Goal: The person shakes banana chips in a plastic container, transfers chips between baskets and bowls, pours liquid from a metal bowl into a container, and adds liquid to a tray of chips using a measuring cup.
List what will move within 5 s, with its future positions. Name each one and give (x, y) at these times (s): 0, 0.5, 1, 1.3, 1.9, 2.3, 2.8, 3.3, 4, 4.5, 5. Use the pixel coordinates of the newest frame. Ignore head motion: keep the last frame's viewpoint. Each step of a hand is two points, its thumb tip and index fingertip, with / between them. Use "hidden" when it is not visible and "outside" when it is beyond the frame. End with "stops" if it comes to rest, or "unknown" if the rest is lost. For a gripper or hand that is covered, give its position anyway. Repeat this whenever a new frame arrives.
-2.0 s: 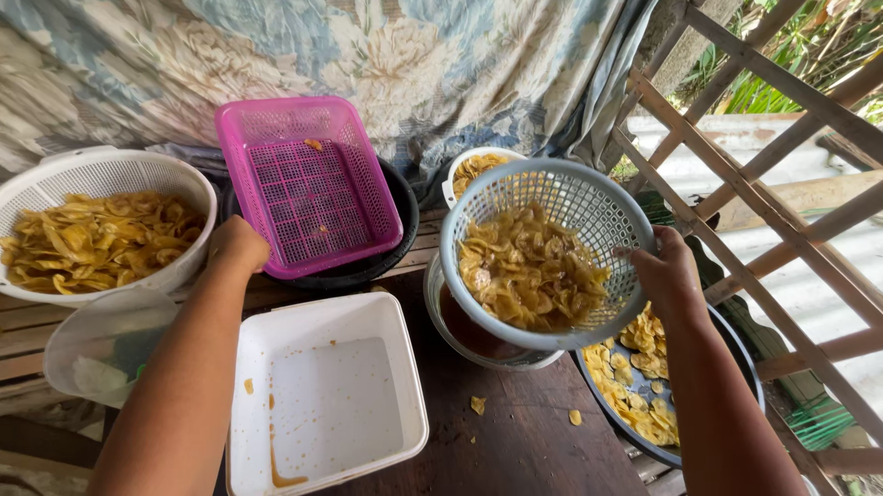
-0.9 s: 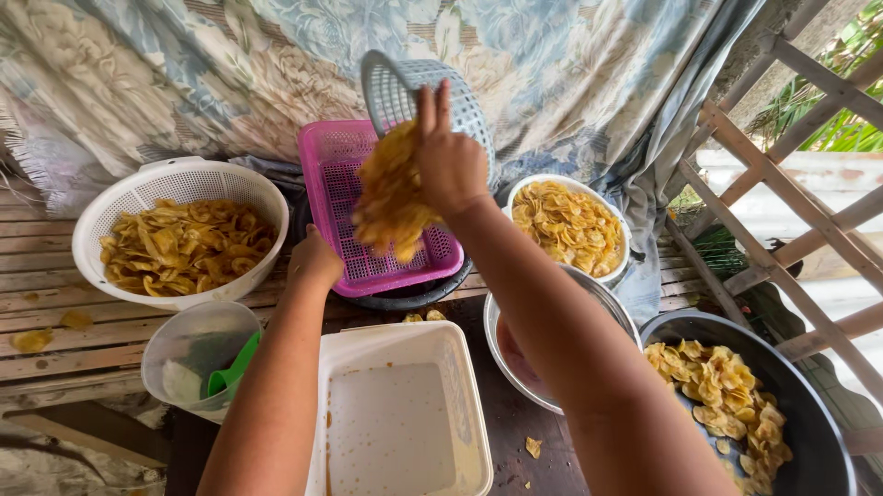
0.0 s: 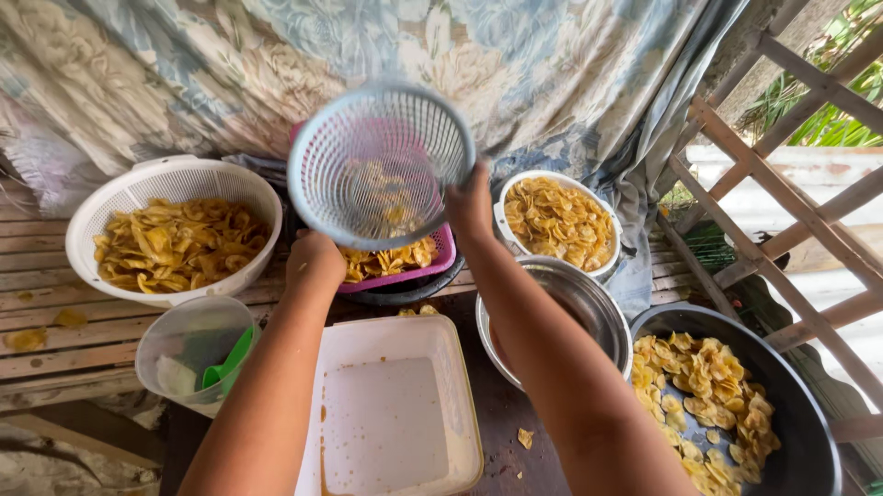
light blue round colander: (381, 165) (378, 210) stops
stainless steel bowl: (559, 322) (559, 322) (561, 347) (582, 320) (419, 270) (309, 265) (283, 257) (271, 244) (193, 238) (77, 313) (340, 253)
clear plastic pitcher: (197, 353) (197, 353) (197, 353) (218, 367) (223, 386) (225, 390) (223, 397) (221, 402) (226, 395) stops
left hand: (325, 252)/(302, 236) (200, 324)/(180, 288) (201, 398)/(190, 383) (198, 414)/(194, 402) (196, 434)/(180, 422) (194, 432)/(160, 407) (194, 437)/(155, 407) (192, 438)/(147, 411) (199, 437)/(150, 407) (200, 437)/(154, 406) (196, 474)/(147, 459)
right hand: (448, 185)/(470, 160) (611, 311)/(644, 306) (622, 358)/(619, 358) (657, 325)/(652, 322) (538, 242)/(526, 224) (424, 227)/(415, 200) (399, 221)/(392, 182) (384, 216)/(375, 177) (340, 246)/(332, 173) (290, 349)/(224, 298) (446, 266)/(446, 240)

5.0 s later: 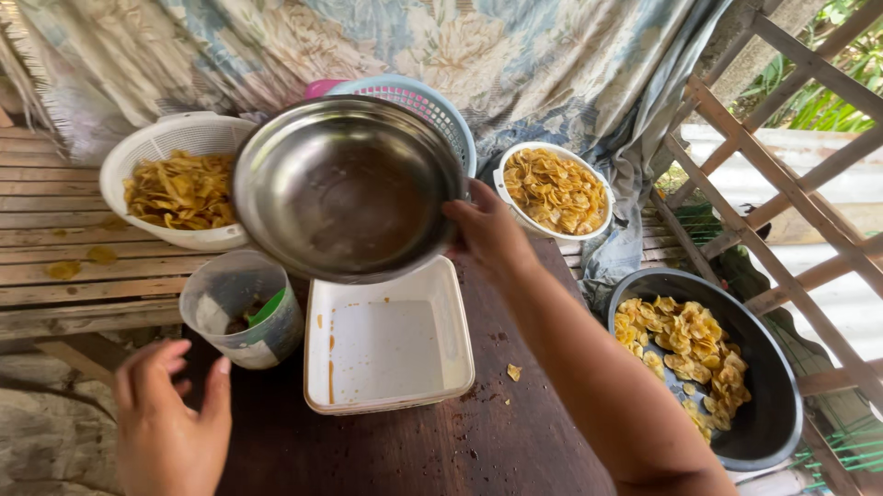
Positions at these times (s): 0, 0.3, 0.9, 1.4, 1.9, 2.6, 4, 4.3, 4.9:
light blue round colander: (421, 113) (421, 113) (421, 113) (440, 117) (554, 253) (536, 250) stops
stainless steel bowl: (349, 189) (522, 216) (533, 268) (533, 268) hidden hidden hidden hidden hidden
handful of banana chips: hidden hidden hidden hidden hidden hidden (657, 379) (648, 374) (689, 388)
left hand: (225, 365)/(183, 349) (305, 371)/(281, 351) (321, 367)/(299, 350) (321, 372)/(300, 354) (315, 380)/(295, 357) (296, 394)/(274, 371) (320, 386)/(299, 366) (323, 386)/(302, 364) (333, 385)/(314, 367)
right hand: (446, 200)/(446, 181) (587, 254)/(590, 238) (507, 197)/(522, 191) (508, 177)/(505, 179) (632, 286)/(625, 281) (629, 314)/(650, 311) (631, 394)/(655, 369) (634, 390)/(656, 368) (694, 361)/(687, 366)

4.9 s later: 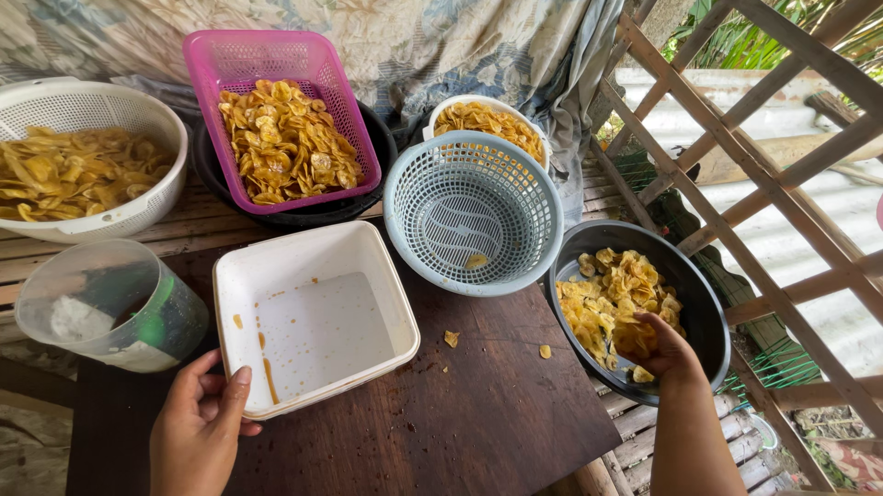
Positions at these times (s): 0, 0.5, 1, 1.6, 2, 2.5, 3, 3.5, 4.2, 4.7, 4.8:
handful of banana chips: (635, 338) (582, 236) (302, 334) (309, 331) stops
handful of banana chips: hidden hidden hidden hidden hidden hidden (593, 327) (586, 324) (595, 330) (613, 243) (571, 218)
left hand: (246, 374)/(227, 357) (238, 366)/(230, 347) (239, 363)/(227, 345) (241, 366)/(228, 348) (235, 365)/(221, 346) (236, 365)/(226, 347) (238, 363)/(225, 345) (241, 365)/(228, 348) (242, 363)/(229, 344) (244, 361)/(234, 340) (246, 360)/(233, 338)
right hand: (637, 312)/(631, 317) (594, 222)/(568, 197) (305, 305)/(298, 268) (565, 314)/(567, 295) (591, 326)/(625, 315) (562, 295)/(580, 278) (577, 318)/(599, 314) (570, 323)/(574, 311) (585, 315)/(584, 312) (625, 237)/(613, 216) (585, 214)/(568, 185)

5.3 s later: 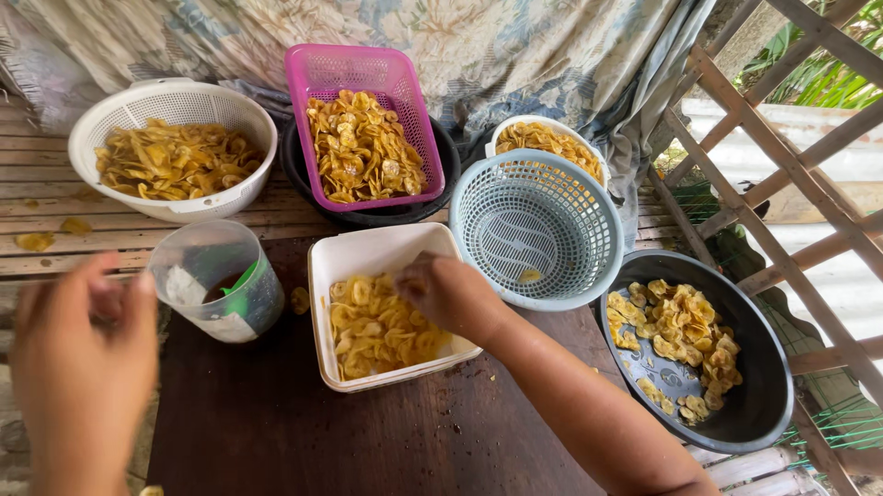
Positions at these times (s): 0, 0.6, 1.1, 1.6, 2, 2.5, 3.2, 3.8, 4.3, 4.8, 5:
clear plastic pitcher: (215, 281) (235, 286) (242, 294) (253, 295) (253, 296) (254, 296) (250, 297) (252, 294) (246, 297) stops
green measuring scoop: (239, 287) (240, 293) (245, 284) (269, 297) (299, 280) (426, 283) (259, 280) (271, 289) (378, 265) (379, 237) (268, 278)
left hand: (156, 287)/(123, 276) (189, 261)/(184, 270) (210, 278)/(199, 296) (206, 278)/(196, 296) (207, 278)/(196, 296) (208, 276)/(200, 295) (211, 279)/(204, 296) (211, 277)/(204, 294) (200, 281)/(195, 296) stops
right hand: (399, 292)/(396, 279) (251, 275)/(245, 270) (275, 294)/(277, 295) (305, 279)/(302, 276) (360, 263)/(358, 271) (473, 295)/(467, 283) (301, 278)/(291, 273) (320, 266)/(322, 276) (439, 261)/(432, 260) (437, 252)/(433, 240) (329, 262)/(325, 257)

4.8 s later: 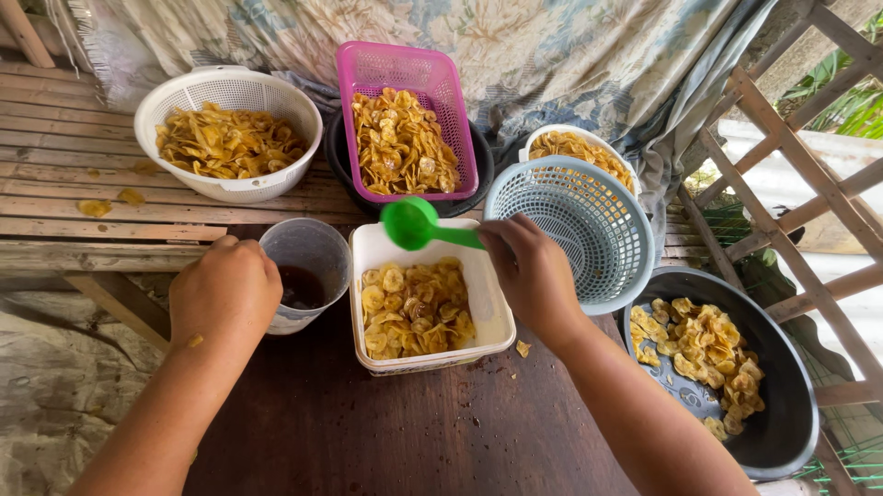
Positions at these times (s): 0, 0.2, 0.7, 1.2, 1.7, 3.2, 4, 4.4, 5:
white square plastic tub: (430, 295) (430, 295) (430, 295) (430, 295) (430, 295) (423, 252) (443, 217) (435, 249) (437, 221)
clear plastic pitcher: (302, 274) (302, 276) (297, 274) (276, 263) (277, 241) (258, 231) stops
green measuring scoop: (426, 227) (321, 259) (297, 271) (445, 258) (278, 219) (256, 230) stops
left hand: (260, 256)/(253, 272) (261, 256)/(254, 270) (256, 255)/(250, 269) (224, 239)/(220, 251) (219, 214)/(217, 224) (346, 267)/(345, 247) (362, 228)/(357, 212) (362, 243)/(360, 231) (358, 239)/(353, 227)
right hand: (483, 244)/(480, 232) (381, 246)/(377, 242) (343, 247)/(343, 248) (489, 275)/(477, 257) (332, 198)/(329, 172) (505, 279)/(509, 230) (523, 268)/(534, 211) (509, 268)/(510, 220) (517, 262)/(525, 208)

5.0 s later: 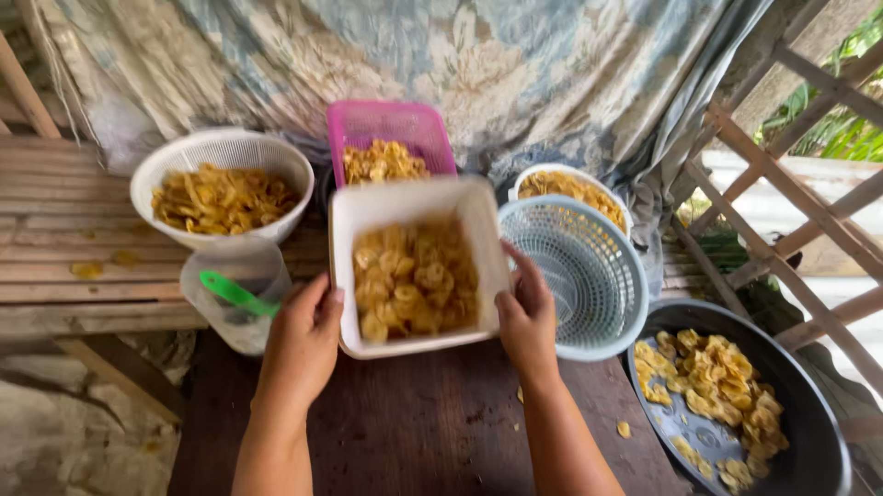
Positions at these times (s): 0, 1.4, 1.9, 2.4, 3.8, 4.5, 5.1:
white square plastic tub: (418, 266) (406, 260) (403, 262) (407, 267) (406, 254) (404, 295) (407, 283)
right hand: (501, 301)/(504, 247) (488, 298)/(494, 247) (487, 299)/(491, 250) (489, 297)/(494, 249) (488, 294)/(495, 249) (485, 302)/(479, 259) (493, 298)/(487, 254)

